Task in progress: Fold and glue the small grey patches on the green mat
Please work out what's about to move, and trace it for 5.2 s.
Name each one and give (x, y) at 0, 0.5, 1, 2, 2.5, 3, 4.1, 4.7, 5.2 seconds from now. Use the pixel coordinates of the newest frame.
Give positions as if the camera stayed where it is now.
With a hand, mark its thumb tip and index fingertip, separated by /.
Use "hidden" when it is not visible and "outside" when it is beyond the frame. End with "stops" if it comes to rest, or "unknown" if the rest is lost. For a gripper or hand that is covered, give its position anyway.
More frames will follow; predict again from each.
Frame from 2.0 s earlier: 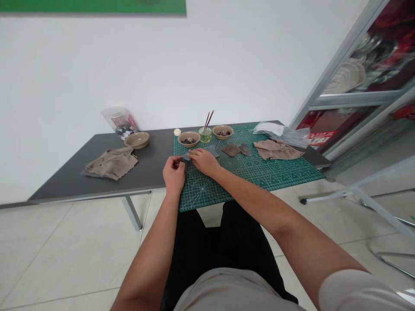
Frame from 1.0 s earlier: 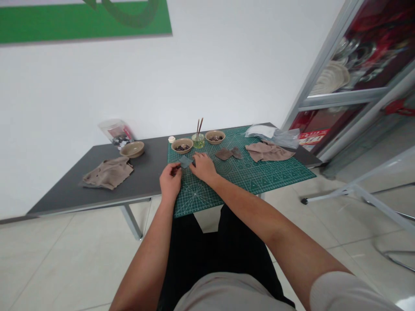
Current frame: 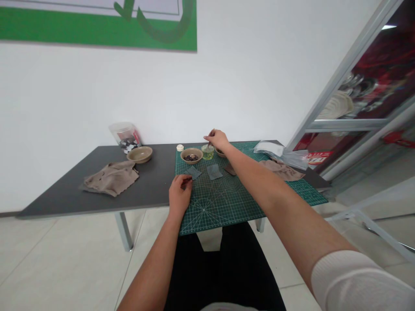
thin brush with pale tip: (211, 137) (213, 137) (205, 139) (244, 139) (217, 175) (219, 176) (226, 127) (220, 131) (217, 132)
left hand: (191, 181)/(192, 178) (192, 182)/(192, 177) (192, 182)/(193, 177) (194, 182)/(191, 176) (199, 186)/(194, 179) stops
right hand: (204, 137)/(207, 139) (209, 139)/(210, 138) (208, 140)/(205, 135) (241, 136)/(241, 139) (226, 169)/(227, 171) (226, 170)/(227, 172) (228, 122)/(229, 123) (220, 128)/(221, 128) (215, 128)/(216, 127)

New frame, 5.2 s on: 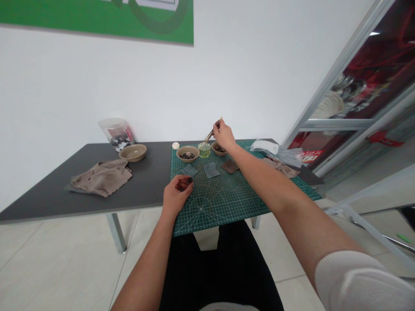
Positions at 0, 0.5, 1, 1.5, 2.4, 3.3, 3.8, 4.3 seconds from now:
right hand: (212, 125)/(213, 125) (215, 121)/(215, 120) (217, 117)/(215, 116) (212, 124)/(212, 124) (208, 124)/(208, 124) (209, 123)/(209, 125) (211, 126)/(211, 128) (220, 122)/(219, 124)

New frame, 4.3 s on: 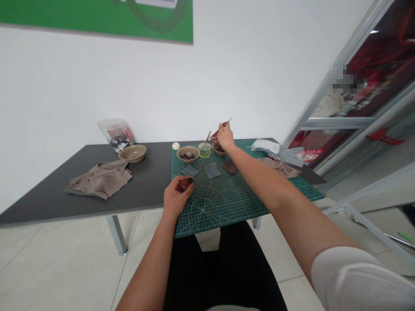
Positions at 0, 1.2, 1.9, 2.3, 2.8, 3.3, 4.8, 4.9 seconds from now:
thin brush with pale tip: (220, 130) (214, 133) stops
right hand: (220, 122)/(220, 124) (208, 135)/(210, 140) (188, 186)/(193, 183) (207, 177)/(209, 175) (222, 153)/(223, 151) (219, 150)/(223, 147) (185, 155)/(186, 152) (183, 157)/(183, 153)

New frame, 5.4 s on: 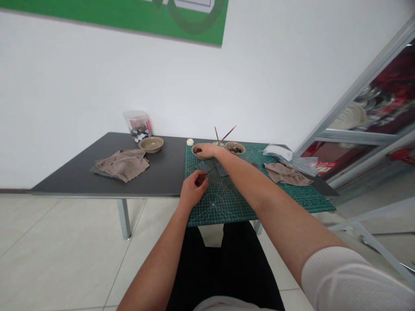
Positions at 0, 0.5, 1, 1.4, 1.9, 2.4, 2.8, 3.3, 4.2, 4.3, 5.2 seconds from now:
small grey-brown patch: (255, 168) (255, 168) (255, 168) (255, 168) (255, 168) (255, 168) (255, 168) (255, 168) (259, 166) (263, 165) (218, 179)
left hand: (207, 179)/(208, 176) (207, 180)/(208, 176) (207, 180)/(208, 176) (207, 178)/(203, 165) (217, 188)/(219, 181) (221, 186)/(220, 182) (221, 184)/(219, 183) stops
right hand: (196, 155)/(195, 154) (197, 155)/(197, 156) (197, 152)/(199, 148) (206, 165)/(209, 161) (217, 185)/(220, 183) (223, 184)/(222, 182) (221, 184)/(219, 182) (229, 180)/(227, 177) (260, 166)/(257, 165) (261, 167)/(261, 164) (219, 181)/(218, 179)

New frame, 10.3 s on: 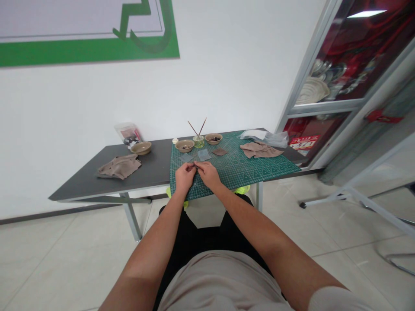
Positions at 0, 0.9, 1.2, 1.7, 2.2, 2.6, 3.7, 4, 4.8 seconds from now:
right hand: (199, 168)/(192, 162) (199, 168)/(193, 162) (201, 167)/(195, 159) (198, 169)/(191, 163) (199, 170)/(192, 163) (199, 170)/(193, 163) (201, 167)/(202, 167) (199, 168)/(199, 167) (196, 168)/(201, 163)

